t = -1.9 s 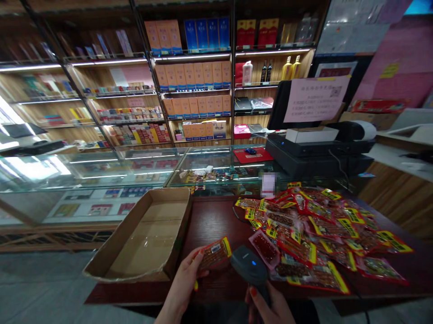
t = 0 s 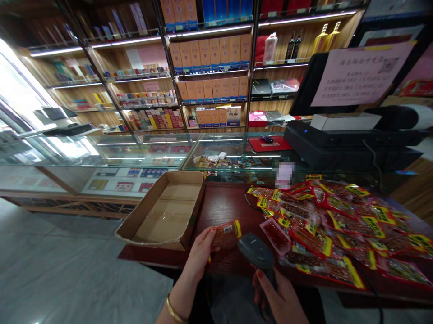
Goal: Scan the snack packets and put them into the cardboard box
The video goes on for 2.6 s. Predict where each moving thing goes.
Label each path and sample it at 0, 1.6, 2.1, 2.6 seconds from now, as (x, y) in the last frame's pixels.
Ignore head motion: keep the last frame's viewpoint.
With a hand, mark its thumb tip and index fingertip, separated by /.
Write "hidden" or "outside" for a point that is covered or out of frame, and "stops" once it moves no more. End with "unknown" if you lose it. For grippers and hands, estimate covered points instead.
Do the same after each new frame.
orange snack packet with yellow ends: (225, 234) (184, 205) stops
small red snack packet: (276, 236) (236, 252) (220, 238) (220, 239)
left hand: (218, 229)/(222, 230) (235, 291)/(242, 250) (219, 236)/(221, 227) (226, 242)/(223, 228)

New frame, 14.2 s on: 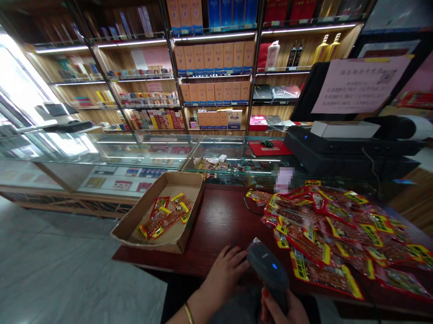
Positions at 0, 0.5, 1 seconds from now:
small clear packet with dark snack: (253, 247) (228, 231) (227, 231)
left hand: (248, 294)/(255, 264) (220, 231)/(223, 226) (218, 230)/(220, 228)

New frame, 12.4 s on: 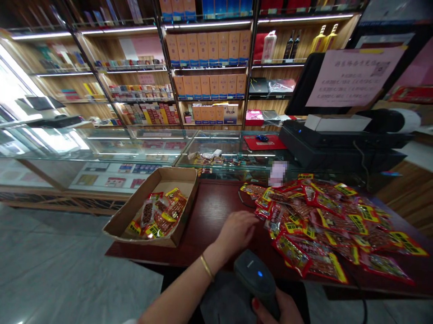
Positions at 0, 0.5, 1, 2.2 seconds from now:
small red snack packet: (292, 253) (273, 240) (210, 226) (198, 216)
left hand: (252, 229)/(259, 222) (269, 246)/(269, 230) (211, 228)/(208, 217) (199, 213)/(199, 208)

